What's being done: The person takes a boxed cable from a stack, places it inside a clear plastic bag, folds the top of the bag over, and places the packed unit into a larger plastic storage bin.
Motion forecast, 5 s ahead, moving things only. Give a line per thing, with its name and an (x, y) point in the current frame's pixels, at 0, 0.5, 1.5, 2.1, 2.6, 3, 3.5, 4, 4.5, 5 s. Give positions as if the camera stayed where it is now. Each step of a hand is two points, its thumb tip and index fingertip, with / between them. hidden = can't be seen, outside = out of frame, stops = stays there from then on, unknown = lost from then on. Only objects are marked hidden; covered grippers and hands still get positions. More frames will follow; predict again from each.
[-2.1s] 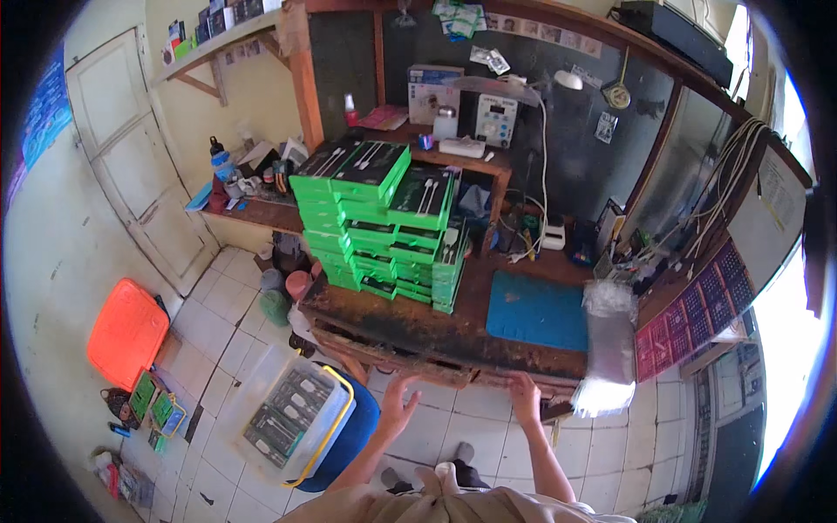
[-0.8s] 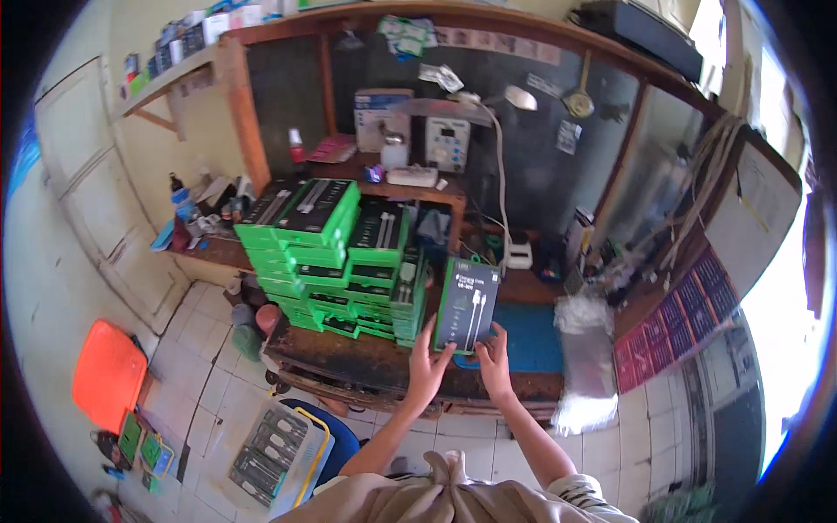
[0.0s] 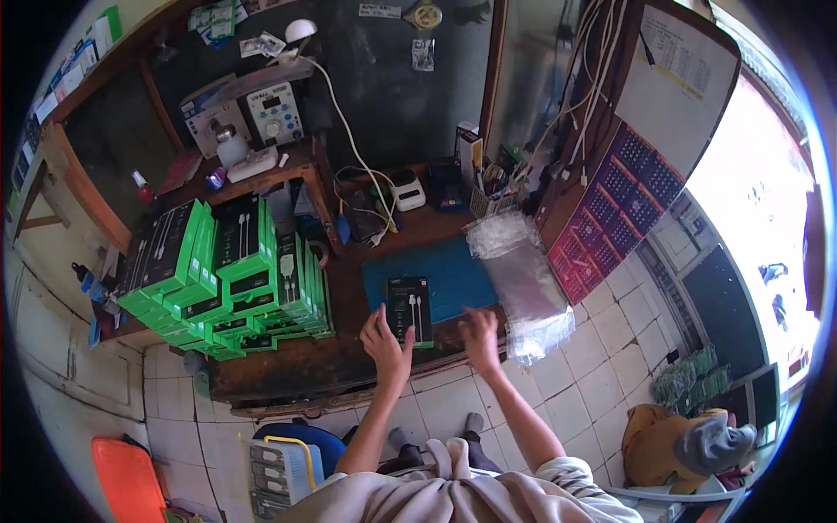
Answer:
clear plastic bag: hidden (513, 291) (472, 266) (397, 289) (388, 295) (385, 293) (375, 300) (356, 296) (366, 310) (365, 291)
left hand: (411, 330)/(382, 309) (519, 315)/(513, 287) (462, 276)/(460, 275) (401, 320)/(362, 284) (379, 306)/(359, 281) (368, 304)/(357, 290) (378, 335)/(374, 319) (330, 309)/(318, 310) (346, 316)/(337, 316) (350, 292)/(338, 287)
right hand: (463, 326)/(467, 307) (522, 310)/(530, 290) (493, 270)/(510, 252) (432, 301)/(431, 307) (412, 319)/(431, 274) (418, 289)/(416, 282) (410, 273)/(410, 262) (390, 281)/(392, 263) (390, 331)/(416, 283) (415, 327)/(432, 273)

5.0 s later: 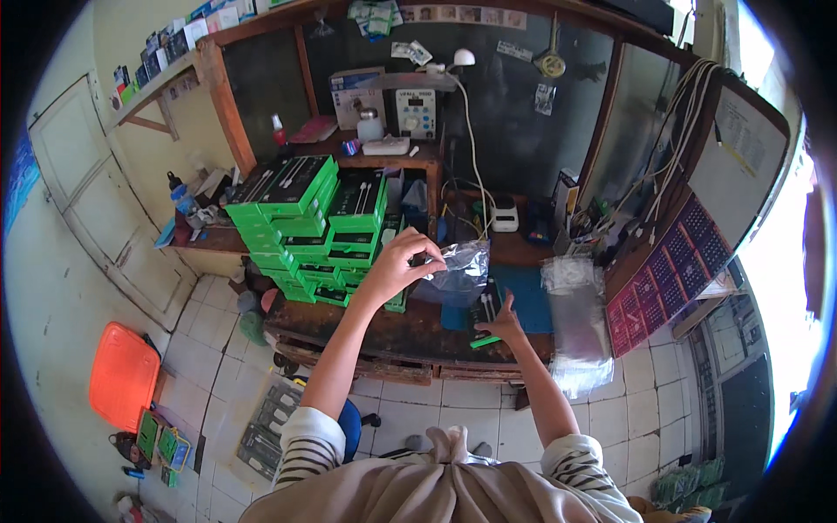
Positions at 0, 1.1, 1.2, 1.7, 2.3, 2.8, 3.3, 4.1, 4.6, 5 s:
black and green cable box: (487, 311) (548, 186) (543, 191) (535, 215) (522, 230) (511, 241) (509, 242) (496, 244) (485, 254) (483, 274)
clear plastic bag: (456, 271) (481, 284) (478, 284) (457, 292) (459, 312) (463, 324) (465, 320) (469, 323) (471, 328) (474, 322)
left hand: (444, 267)/(436, 260) (485, 257)/(486, 250) (482, 256)/(483, 249) (467, 259)/(467, 247) (455, 273)/(451, 264) (455, 295)/(454, 285) (473, 295)/(441, 241) (482, 286)/(448, 215) (471, 290)/(440, 206) (473, 286)/(460, 227)
right hand: (476, 333)/(507, 292) (527, 220)/(528, 204) (522, 226)/(522, 210) (519, 256)/(524, 225) (516, 274)/(514, 245) (512, 282)/(513, 257) (508, 282)/(516, 251) (503, 289)/(526, 237) (499, 297)/(524, 228) (498, 292)/(525, 222)

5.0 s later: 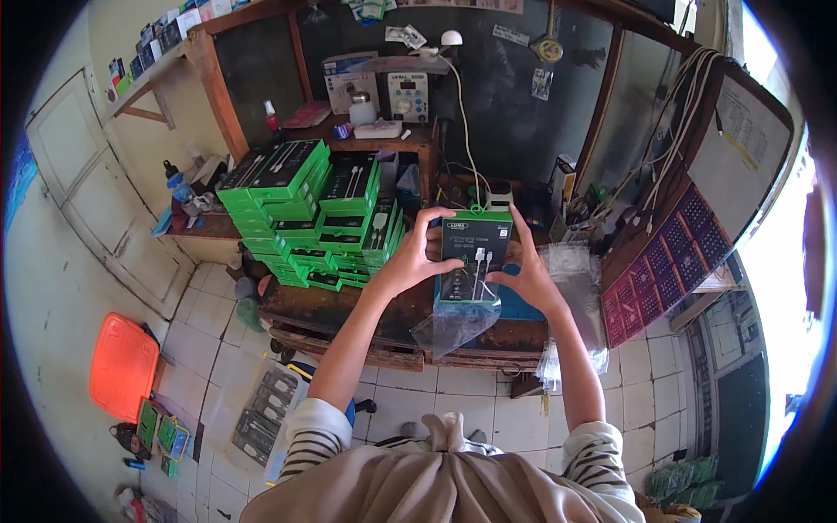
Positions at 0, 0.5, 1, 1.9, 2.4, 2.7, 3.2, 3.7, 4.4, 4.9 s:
black and green cable box: (472, 259) (470, 270) (466, 294) (477, 288) (491, 302) (494, 304) (490, 301) (481, 289) (476, 292) (473, 286)
clear plastic bag: (462, 307) (464, 296) (461, 305) (482, 257) (492, 265) (507, 264) (495, 258) (488, 249) (477, 283) (474, 284)
left hand: (461, 271)/(448, 211) (457, 268)/(461, 228) (453, 274)/(449, 266) (463, 202)/(460, 203) (476, 262)/(473, 251) (487, 249)/(486, 245) (478, 255)/(471, 264) (464, 243)/(455, 255) (464, 254)/(449, 231) (471, 295)/(464, 264)
right hand: (488, 277)/(515, 206) (491, 261)/(500, 222) (485, 270)/(490, 264) (518, 206)/(519, 210) (522, 206)/(523, 209) (521, 260)/(522, 257) (518, 254)/(516, 263) (512, 249)/(511, 256) (501, 270)/(499, 280) (474, 286)/(479, 258)

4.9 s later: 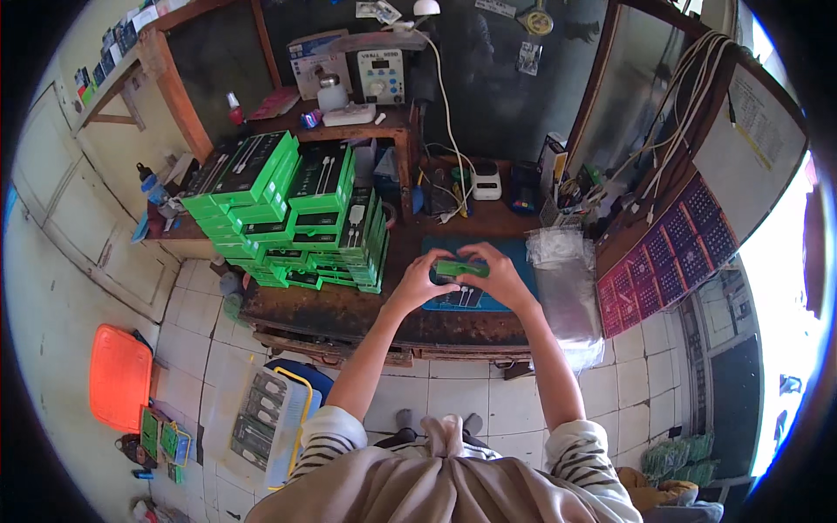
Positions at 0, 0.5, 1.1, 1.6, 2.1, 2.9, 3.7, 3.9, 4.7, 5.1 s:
black and green cable box: (460, 281) (456, 273) (329, 381) (263, 421) (279, 405) (282, 410) (261, 406) stops
clear plastic bag: (460, 278) (456, 273) (329, 381) (263, 421) (279, 405) (282, 410) (261, 406) stops
black and green cable box: (319, 173) (319, 173) (319, 173) (319, 173) (319, 173) (319, 173) (319, 173) (319, 173) (323, 173) (358, 207)
left hand: (458, 288)/(449, 254) (452, 290)/(437, 281) (348, 400)/(295, 392) (267, 438)/(255, 436) (286, 429)/(263, 422) (303, 437)/(269, 417) (285, 399)/(273, 391) (327, 381)/(321, 370) (336, 220)/(306, 200) (358, 257)/(334, 243)
right hand: (461, 280)/(465, 249) (465, 291)/(473, 285) (348, 372)/(354, 370) (273, 414)/(273, 399) (286, 394)/(286, 382) (301, 415)/(288, 396) (311, 386)/(304, 380) (362, 371)/(357, 367) (342, 185)/(353, 188) (390, 246)/(392, 225)

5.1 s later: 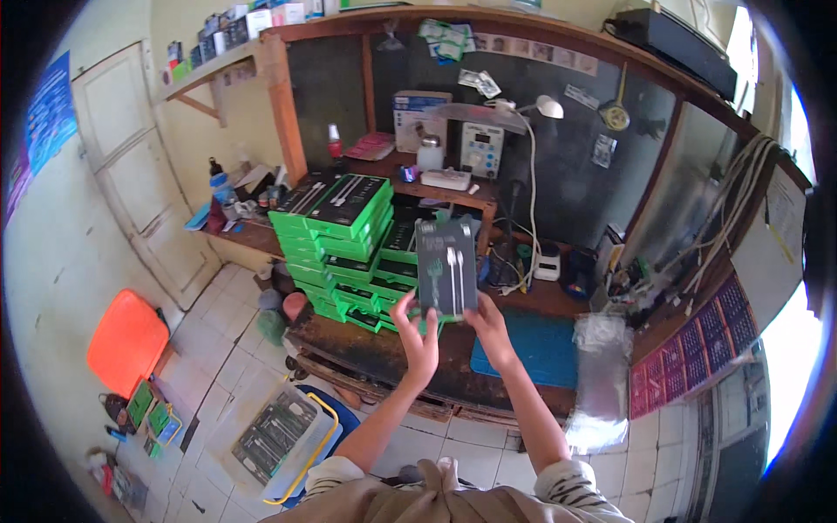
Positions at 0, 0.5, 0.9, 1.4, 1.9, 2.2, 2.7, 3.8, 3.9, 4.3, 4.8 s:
black and green cable box: (446, 268) (520, 362) (520, 370) stops
clear plastic bag: hidden hidden hidden (596, 386) (601, 367) (606, 355) (555, 343) (473, 348) (469, 353) (484, 360) (486, 366)
left hand: (434, 312)/(413, 294) (498, 386)/(496, 368) (510, 382)/(507, 364) (582, 410)/(589, 389) (594, 387)/(591, 372) (597, 379)/(594, 362) (538, 338)/(533, 334) (459, 333)/(449, 325) (465, 340)/(453, 330) (487, 345)/(473, 335) (501, 332)/(486, 325)
right hand: (464, 309)/(467, 289) (523, 393)/(539, 380) (539, 395)/(551, 384) (586, 409)/(599, 400) (613, 374)/(613, 376) (610, 363)/(613, 365) (544, 378)/(567, 352) (496, 343)/(498, 338) (494, 342)/(499, 333) (505, 346)/(512, 336) (513, 338)/(515, 321)

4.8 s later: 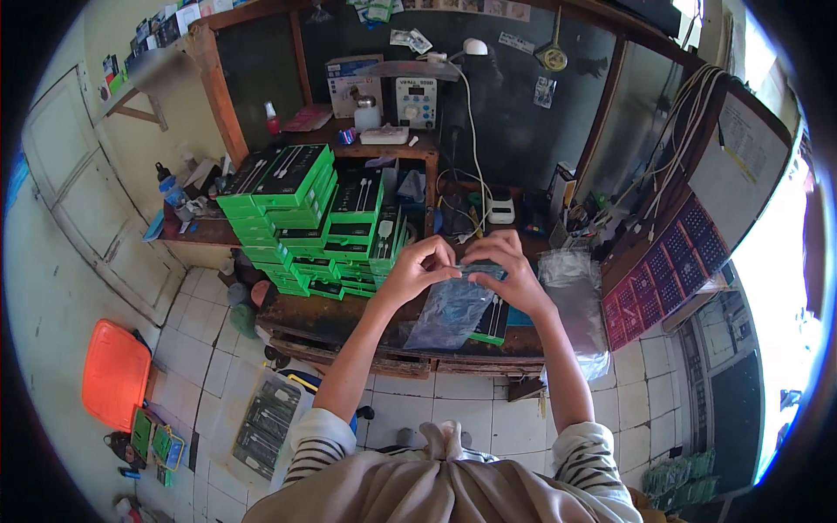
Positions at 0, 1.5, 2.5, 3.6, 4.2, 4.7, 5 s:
black and green cable box: (489, 318) (486, 306) (522, 231) (516, 261) (512, 266) (509, 265) (494, 241)
clear plastic bag: (450, 311) (448, 346) (457, 312) (452, 318) (453, 320) (464, 321) (463, 318)
left hand: (459, 275)/(442, 270) (462, 305)/(456, 306) (473, 276)/(465, 268) (454, 288)/(455, 281) (462, 294)/(463, 278) (484, 292)/(471, 248) (478, 274)/(460, 238)
right hand: (471, 279)/(471, 262) (495, 312)/(505, 301) (513, 252)/(516, 239) (511, 291)/(517, 264) (506, 295)/(519, 268) (505, 294)/(520, 262) (500, 294)/(520, 261)

